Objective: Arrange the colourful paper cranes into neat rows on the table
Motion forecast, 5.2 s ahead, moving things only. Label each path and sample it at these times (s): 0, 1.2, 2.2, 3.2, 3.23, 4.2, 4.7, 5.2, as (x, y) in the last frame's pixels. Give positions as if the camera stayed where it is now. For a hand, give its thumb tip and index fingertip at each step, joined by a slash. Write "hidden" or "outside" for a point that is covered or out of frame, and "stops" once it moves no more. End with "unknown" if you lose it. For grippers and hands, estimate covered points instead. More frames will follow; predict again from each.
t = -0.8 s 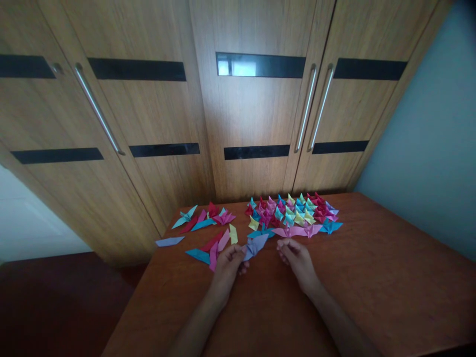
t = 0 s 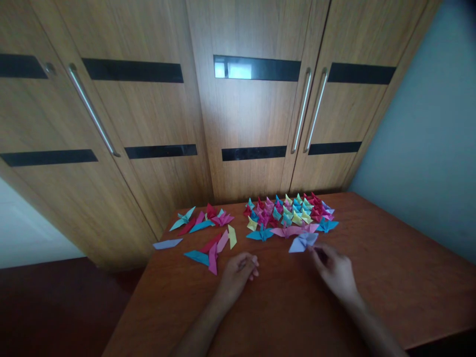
lavender paper crane: (303, 242) (327, 232) stops
magenta paper crane: (222, 220) (222, 220) (225, 219) (257, 246) (259, 247) (266, 265) (266, 264) (255, 248)
left hand: (256, 258)/(258, 267) (257, 261)/(259, 269) (218, 218)/(216, 218) (246, 245)/(249, 239) (247, 247)/(251, 241) (257, 265)/(260, 273) (252, 270)/(252, 273) (250, 250)/(248, 260)
right hand: (312, 252)/(311, 250) (332, 239)/(334, 242) (266, 261)/(264, 266) (278, 247)/(268, 245) (276, 248)/(267, 246) (276, 261)/(273, 265) (282, 248)/(290, 265) (272, 256)/(273, 260)

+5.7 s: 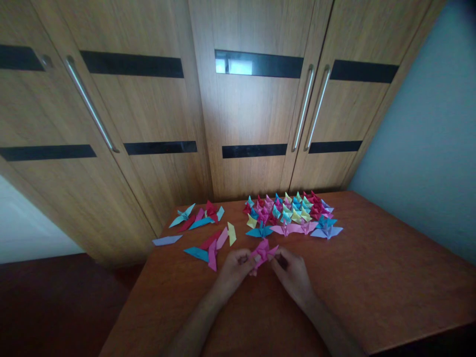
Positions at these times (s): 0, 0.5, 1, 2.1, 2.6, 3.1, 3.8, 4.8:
magenta paper crane: (264, 253) (307, 239) (307, 234) (311, 235) stops
red paper crane: (210, 209) (210, 209) (210, 209) (210, 209) (210, 209) (214, 211) (254, 250) (268, 275)
left hand: (260, 256)/(254, 269) (258, 253)/(260, 270) (259, 254)/(261, 270) (257, 253)/(259, 267) (206, 216)/(206, 212) (210, 210)/(212, 212) (248, 247)/(249, 241) (265, 270)/(265, 266)
right hand: (270, 257)/(270, 263) (315, 248)/(318, 250) (313, 241)/(316, 243) (297, 241)/(297, 242) (263, 253)/(264, 259) (263, 254)/(263, 260) (269, 246)/(264, 254) (265, 255)/(261, 247)

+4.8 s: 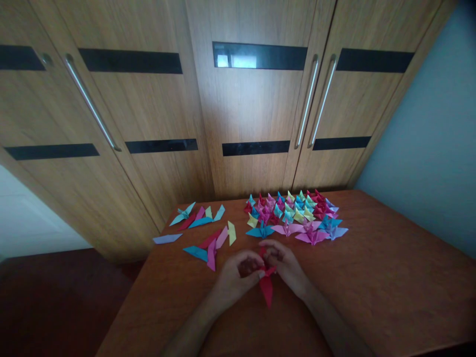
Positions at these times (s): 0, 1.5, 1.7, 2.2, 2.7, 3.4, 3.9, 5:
red paper crane: (266, 278) (263, 253) (259, 255) (260, 262) (261, 257) (258, 253) (276, 248) (282, 245)
left hand: (263, 272)/(264, 268) (259, 262)/(258, 262) (254, 260)/(255, 264) (253, 261)/(254, 266) (244, 255)/(242, 264) (251, 254)/(249, 263) (254, 256)/(255, 267) (254, 259)/(255, 268)
right hand: (265, 256)/(261, 247) (267, 249)/(271, 231) (263, 256)/(264, 253) (268, 258)/(267, 265) (278, 247)/(281, 259) (268, 260)/(268, 263) (284, 253)/(284, 255) (291, 248)/(291, 251)

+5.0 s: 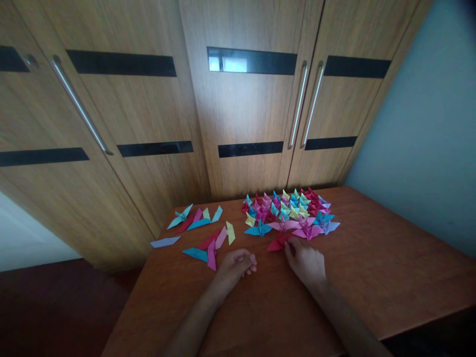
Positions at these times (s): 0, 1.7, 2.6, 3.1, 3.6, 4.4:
mint paper crane: (181, 216) hidden (236, 233) (250, 247) (249, 257) (254, 257)
right hand: (288, 244)/(289, 247) (251, 255)/(252, 262) (261, 243)/(252, 250) (257, 248)/(256, 254) (253, 257)/(252, 263) (269, 249)/(268, 254)

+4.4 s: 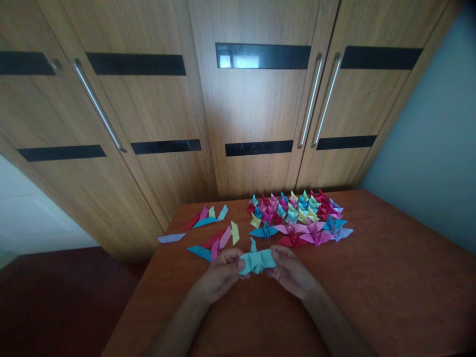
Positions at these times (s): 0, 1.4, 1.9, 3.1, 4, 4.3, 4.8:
mint paper crane: (257, 261) (257, 244) (258, 252) (272, 240) (267, 242) stops
left hand: (244, 264)/(245, 266) (251, 255)/(251, 249) (252, 253)/(250, 253) (268, 241)/(270, 239) (219, 245)/(222, 237) (208, 252)/(210, 241) (197, 259)/(198, 248)
right hand: (273, 253)/(272, 258) (273, 240)/(271, 250) (277, 246)/(275, 257) (284, 271)/(286, 283) (282, 271)/(284, 282) (265, 270)/(268, 281) (255, 266)/(257, 276)

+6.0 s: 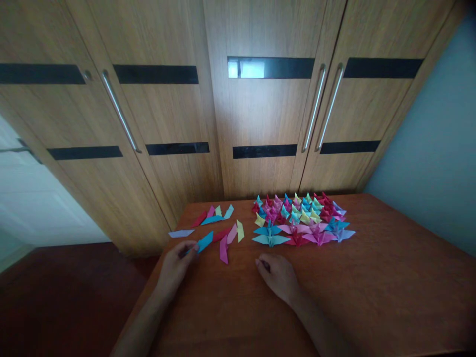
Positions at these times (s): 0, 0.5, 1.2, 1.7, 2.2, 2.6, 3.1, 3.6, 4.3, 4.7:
blue flat folded paper: (205, 242) (279, 261) (278, 254) stops
red flat folded paper: (220, 235) (220, 235) (220, 235) (220, 235) (220, 235) (220, 235) (212, 233) (204, 231) (202, 233) (227, 236)
magenta flat folded paper: (223, 250) (223, 250) (223, 250) (223, 250) (223, 250) (223, 250) (215, 247) (208, 245) (208, 246) hidden
light pink flat folded paper: (231, 234) (231, 234) (231, 234) (231, 234) (231, 234) (231, 234) (224, 233) (216, 232) stops
yellow flat folded paper: (240, 231) (240, 231) (240, 231) (240, 231) (240, 231) (240, 231) (236, 228) (225, 227) stops
left hand: (199, 246)/(199, 248) (270, 261)/(275, 258) (303, 301)/(294, 268) (303, 297)/(295, 264) unknown
right hand: (259, 260)/(261, 271) (299, 259)/(301, 268) (300, 259)/(302, 269) (300, 259)/(301, 268) (301, 259)/(302, 269) (300, 260)/(302, 269) (301, 259)/(302, 270) (301, 260)/(301, 269) (301, 260)/(302, 269) (269, 269)/(266, 274)

